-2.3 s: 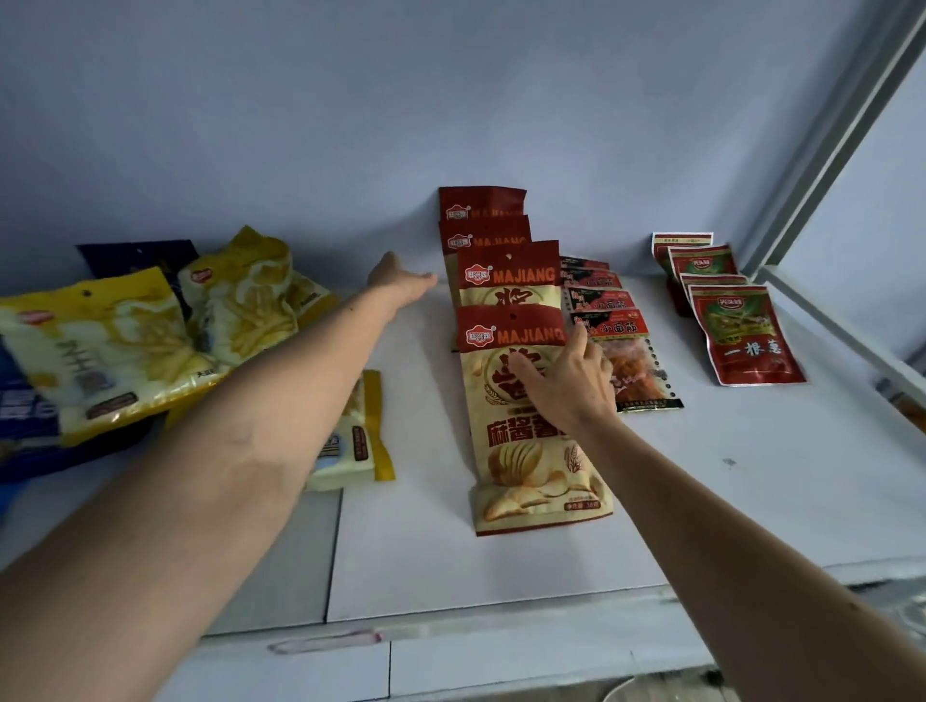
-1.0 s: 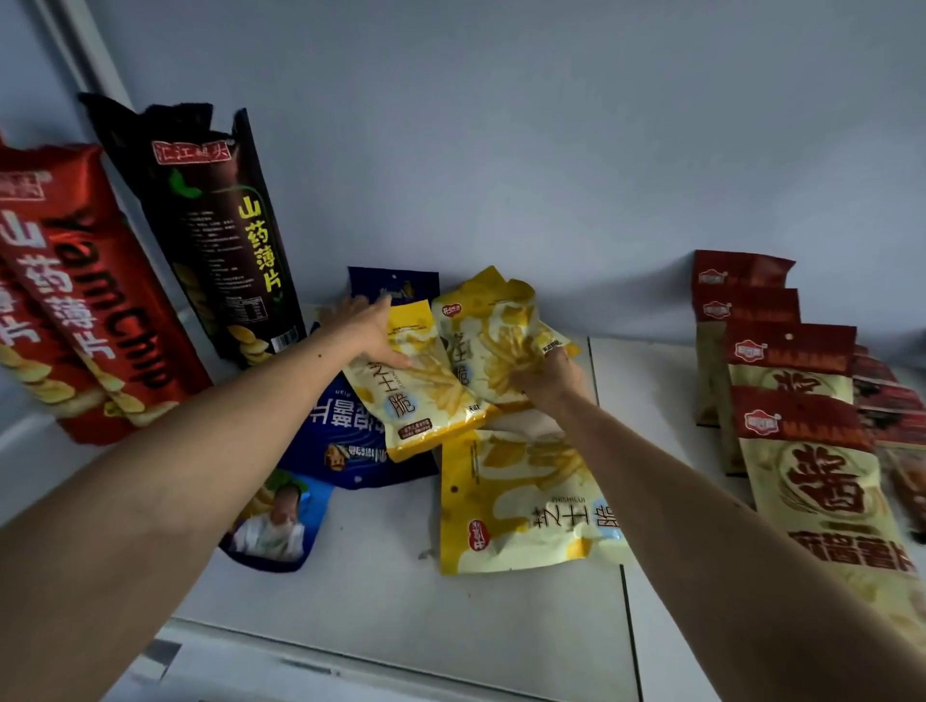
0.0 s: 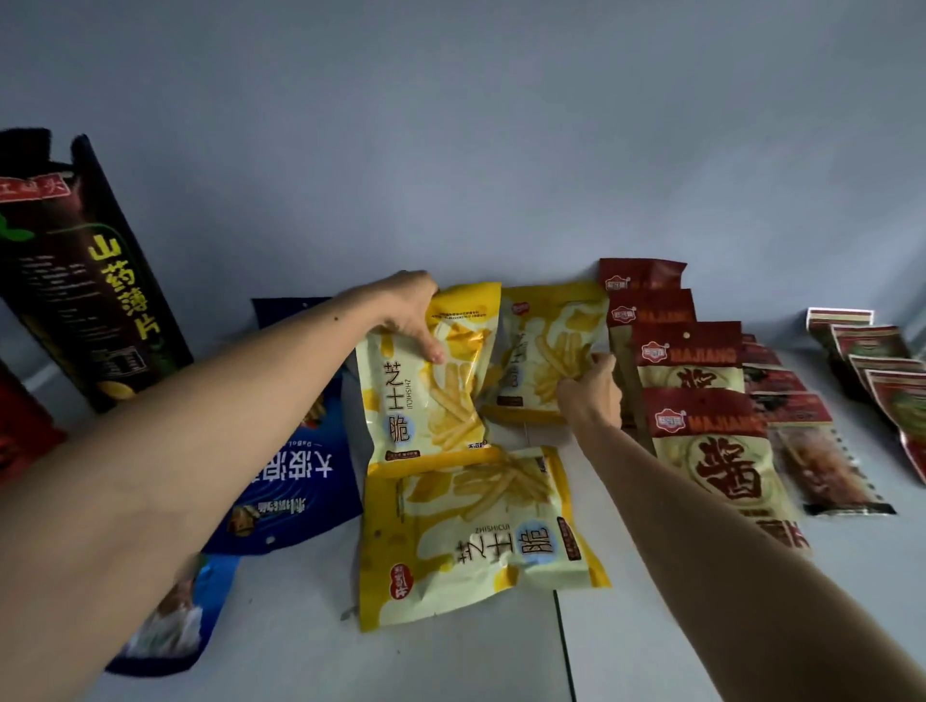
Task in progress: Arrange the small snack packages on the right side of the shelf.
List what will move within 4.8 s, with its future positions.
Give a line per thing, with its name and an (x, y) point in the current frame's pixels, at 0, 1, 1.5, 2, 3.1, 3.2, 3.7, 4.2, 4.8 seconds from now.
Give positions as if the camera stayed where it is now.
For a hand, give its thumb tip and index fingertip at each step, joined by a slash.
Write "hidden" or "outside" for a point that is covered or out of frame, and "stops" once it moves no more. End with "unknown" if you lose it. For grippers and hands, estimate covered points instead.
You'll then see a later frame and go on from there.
yellow cheese crisp bag: (550, 352) (519, 317) (504, 300) stops
yellow cheese crisp bag: (427, 376) (519, 368) (517, 376) (516, 339) stops
yellow cheese crisp bag: (470, 536) (470, 536) (470, 536) (477, 525) (539, 444) (535, 449) (537, 424) (535, 424) (528, 371)
yellow cheese crisp bag: (407, 364) (407, 364) (407, 364) (407, 364) (409, 373) (408, 370) (408, 370) (417, 380) (535, 397)
left hand: (449, 364)/(429, 321) (496, 350)/(475, 262) (490, 444)/(493, 356) (454, 484)/(440, 428) (429, 399)/(384, 343) (426, 405)/(375, 356) (426, 397)/(361, 359) (397, 382)/(390, 362) (505, 457)/(472, 405)
right hand: (572, 389)/(589, 367) (530, 377)/(551, 368) (529, 395)/(543, 372) (518, 412)/(530, 408) (560, 415)/(609, 410) (533, 418)/(584, 383) (491, 428)/(515, 394) (499, 428)/(514, 393) (530, 455)/(569, 401)

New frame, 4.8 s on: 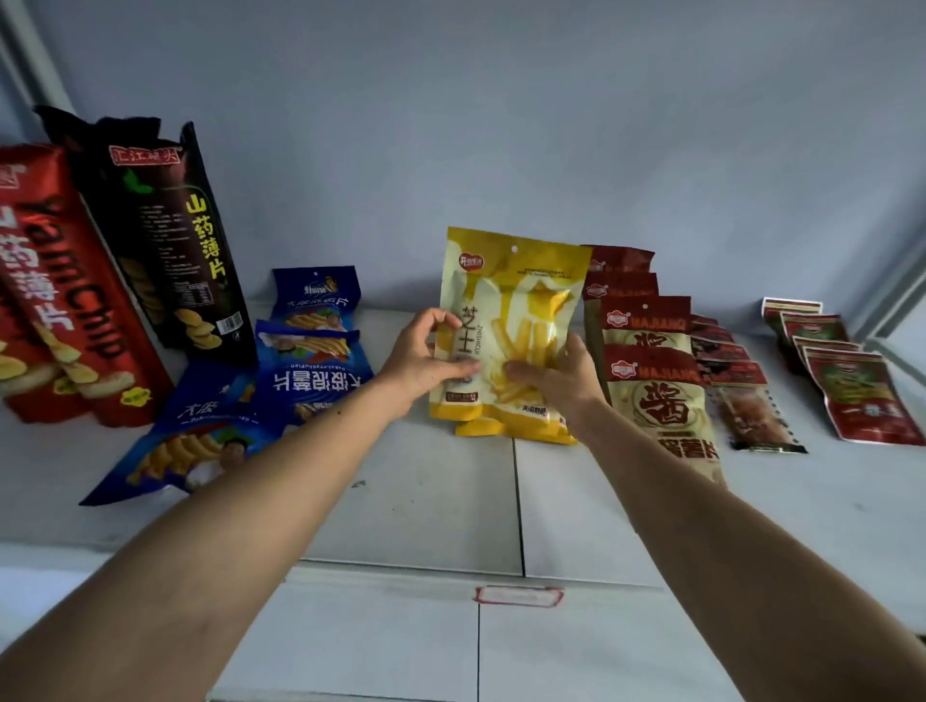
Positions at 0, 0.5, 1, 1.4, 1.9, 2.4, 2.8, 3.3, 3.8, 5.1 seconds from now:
yellow cheese crisp bag: (509, 333) (519, 416) (522, 425) (522, 417) stops
blue wavy chip bag: (311, 372) (311, 372) (311, 372) (307, 375) (356, 310) (365, 276) (374, 291) (398, 304) (395, 269) (395, 269)
blue wavy chip bag: (297, 412) (297, 412) (297, 412) (297, 412) (297, 412) (297, 412) (297, 412) (297, 412) (304, 384) (329, 432)
left hand: (481, 370)/(458, 331) (519, 473)/(480, 394) (434, 361)/(397, 330) (306, 382)/(300, 347) (343, 332)/(337, 267) (359, 299)/(353, 304) (379, 317)/(351, 295) (386, 338)/(387, 313) (336, 346)/(322, 325) (308, 374)/(282, 345)
right hand: (501, 371)/(536, 338) (524, 432)/(551, 398) (474, 364)/(493, 343) (336, 401)/(376, 393) (412, 284)/(400, 234) (401, 265)/(456, 252) (398, 329)/(433, 303) (411, 361)/(428, 319) (358, 344)/(371, 341) (379, 426)/(376, 414)

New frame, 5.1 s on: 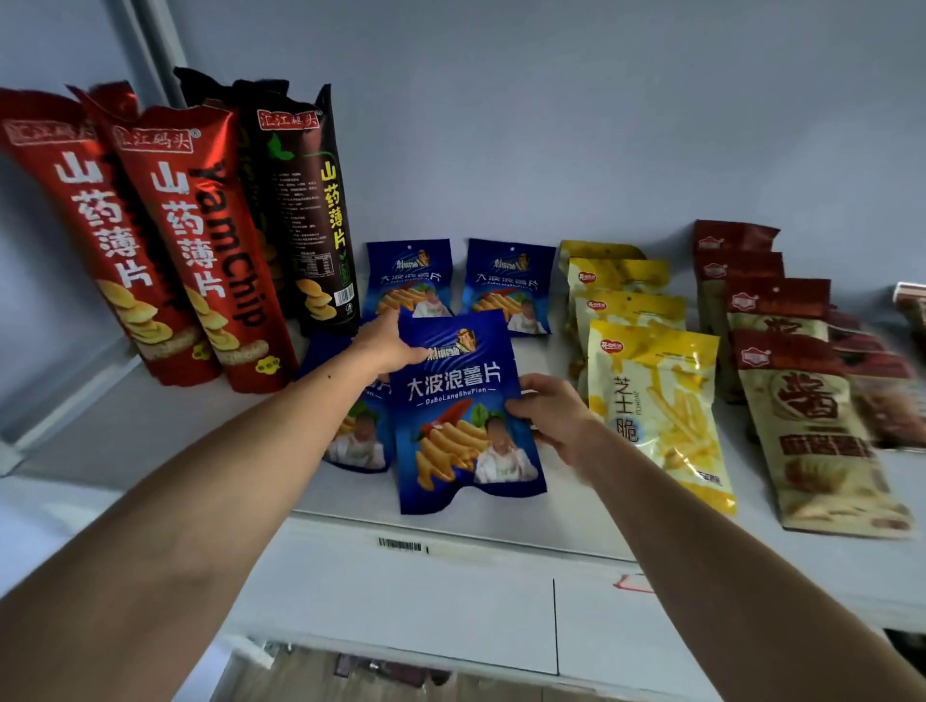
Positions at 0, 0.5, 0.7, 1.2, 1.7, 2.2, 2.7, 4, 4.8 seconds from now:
blue wavy chip bag: (463, 410) (499, 337) (498, 305) (502, 296) (508, 280) stops
blue wavy chip bag: (408, 279) (408, 279) (408, 279) (408, 279) (408, 273) (401, 266) (399, 261) (519, 329) (512, 365)
left hand: (428, 349)/(397, 319) (440, 284)/(449, 273) (454, 285)/(461, 260) (486, 309)/(487, 262) (410, 306)/(404, 276) (397, 300)/(393, 288) (404, 292)/(389, 286) (489, 291)/(461, 289) (499, 334)/(471, 325)
right hand: (507, 406)/(503, 393) (526, 369)/(536, 352) (525, 336)/(535, 325) (493, 345)/(516, 319) (456, 324)/(453, 323) (420, 310)/(416, 312) (433, 295)/(433, 290) (548, 377)/(582, 347) (533, 412)/(554, 356)

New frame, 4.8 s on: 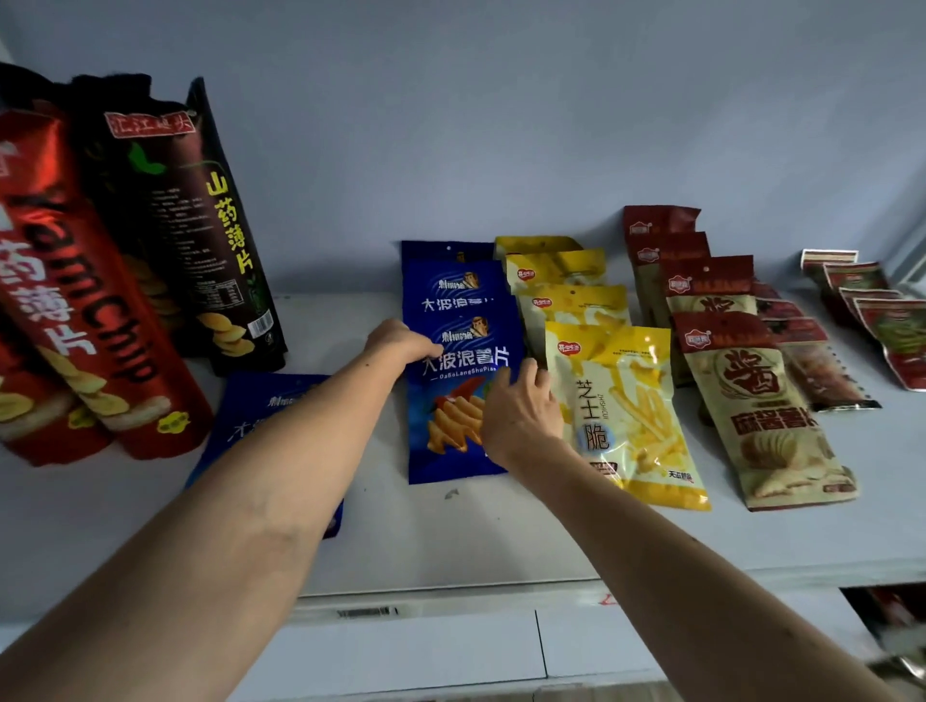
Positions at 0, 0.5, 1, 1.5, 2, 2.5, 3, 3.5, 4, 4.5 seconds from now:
blue wavy chip bag: (464, 391) (461, 383) (464, 373) (457, 315) stops
blue wavy chip bag: (260, 412) (260, 412) (260, 412) (261, 499) (355, 456) (473, 444) (475, 448) (469, 445) (466, 432) (465, 429)
left hand: (444, 347)/(413, 340) (429, 327)/(410, 326) (370, 338)/(350, 340) (299, 458)/(266, 436) (350, 415)/(291, 430) (457, 453)/(429, 402) (469, 424)/(416, 373) (464, 424)/(423, 363) (463, 426)/(424, 359) (449, 424)/(405, 356)
right hand: (492, 429)/(505, 366) (445, 392)/(481, 353) (416, 384)/(441, 360) (297, 482)/(352, 462) (417, 463)/(418, 403) (512, 441)/(530, 424) (446, 499)/(479, 432) (438, 507)/(472, 435) (445, 495)/(471, 430) (443, 490)/(468, 424)

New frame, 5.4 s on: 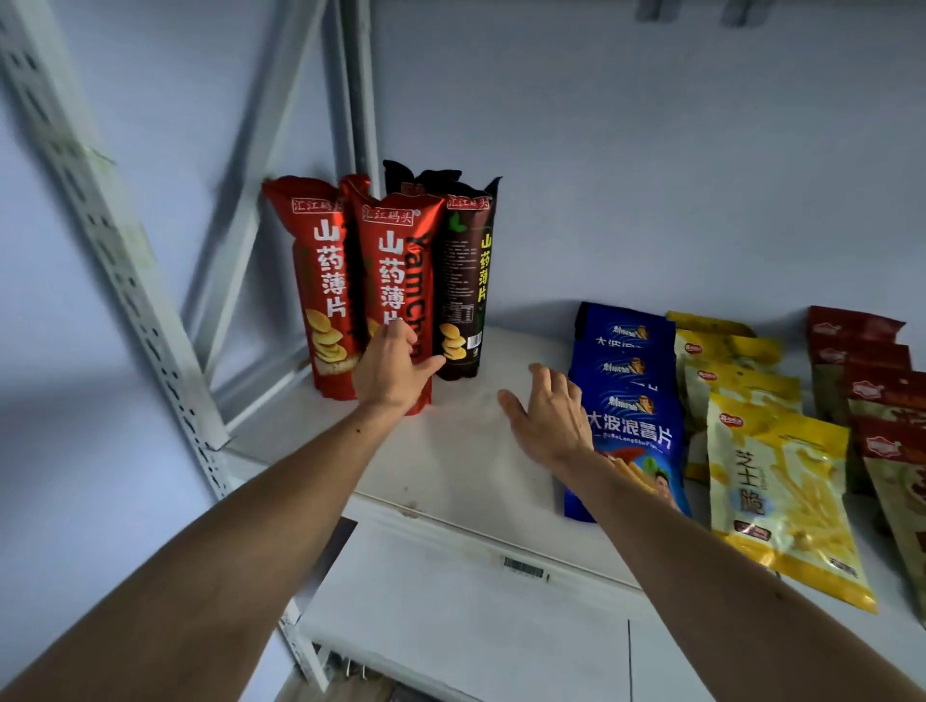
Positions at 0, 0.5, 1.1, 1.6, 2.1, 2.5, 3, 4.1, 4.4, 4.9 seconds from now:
red yam chip pack: (398, 297) (399, 291) (473, 302) (545, 305) stops
red yam chip pack: (326, 282) (326, 282) (326, 282) (328, 281) (336, 268) (353, 251) (350, 239) stops
black yam chip pack: (464, 278) (464, 278) (464, 278) (464, 278) (464, 278) (464, 269) (468, 272) (467, 282) (469, 284) (426, 285)
black yam chip pack: (420, 180) (420, 180) (420, 180) (420, 180) (420, 180) (420, 180) (404, 239) (397, 256) (395, 258) (388, 256)
left hand: (445, 356)/(409, 338) (427, 363)/(366, 351) (464, 382)/(440, 365) (376, 365)/(310, 359) (366, 336)/(317, 330) (378, 317)/(339, 309) (413, 302)/(396, 297) (418, 329)/(386, 290) (407, 330)/(393, 296) (371, 321)/(364, 324)
right hand: (501, 388)/(530, 363) (466, 351)/(493, 337) (444, 330)/(499, 306) (507, 333)/(579, 323) (436, 360)/(462, 351) (423, 336)/(481, 312) (429, 329)/(483, 312) (424, 352)/(482, 329) (432, 350)/(481, 345) (395, 351)/(444, 336)

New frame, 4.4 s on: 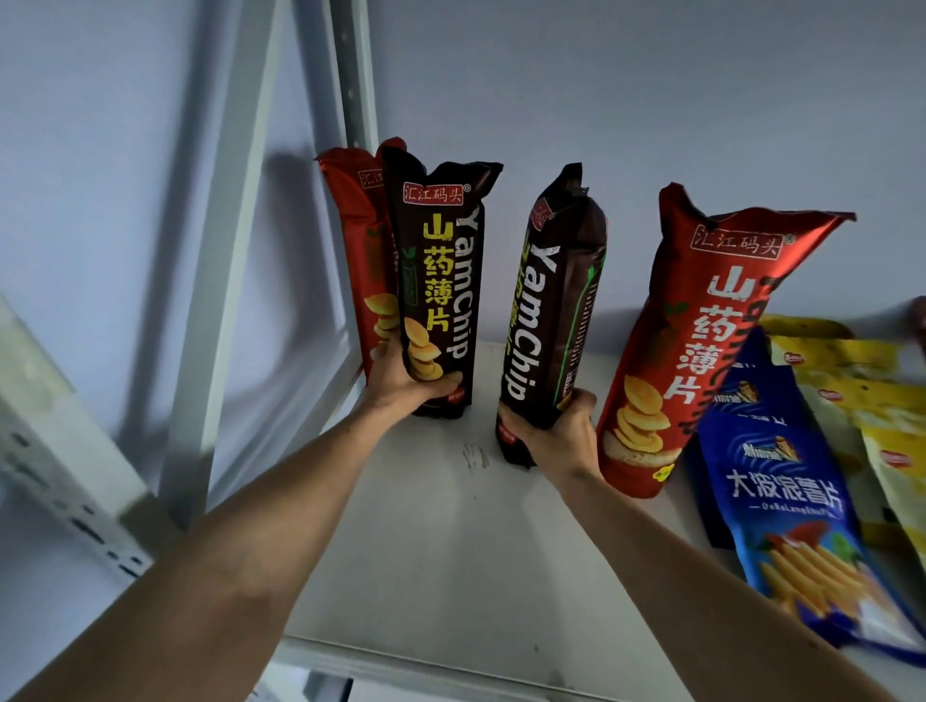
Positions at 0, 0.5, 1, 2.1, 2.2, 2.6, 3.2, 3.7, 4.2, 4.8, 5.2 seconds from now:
red yam chip pack: (697, 344) (697, 344) (697, 344) (697, 344) (697, 344) (697, 344) (697, 344) (697, 344) (693, 346) (643, 354) (631, 356)
red yam chip pack: (366, 261) (366, 261) (366, 261) (366, 261) (366, 261) (354, 174) (383, 158) (523, 176) (586, 293) (575, 265) (597, 207)
black yam chip pack: (553, 316) (497, 324) (397, 336) (403, 356) stops
black yam chip pack: (438, 285) (432, 284) (459, 278) (462, 300) (459, 302) (455, 292) (453, 286) (462, 303) stops
left hand: (459, 380)/(427, 332) (412, 376)/(397, 378) (418, 428)/(394, 385) (276, 143)/(268, 200) (317, 95)/(304, 140) (378, 102)/(366, 115) (388, 103)/(369, 100) (540, 2)/(518, 8) (611, 163)/(594, 168) (588, 167)/(595, 166) (621, 149)/(611, 161)
right hand: (507, 410)/(565, 392) (464, 423)/(516, 386) (426, 454)/(434, 400) (468, 231)/(462, 226) (464, 207)/(460, 198) (456, 169)/(464, 155) (487, 152)/(493, 138) (566, 126)/(571, 112) (643, 229)/(673, 182) (632, 266)/(650, 211) (639, 260)/(754, 139)

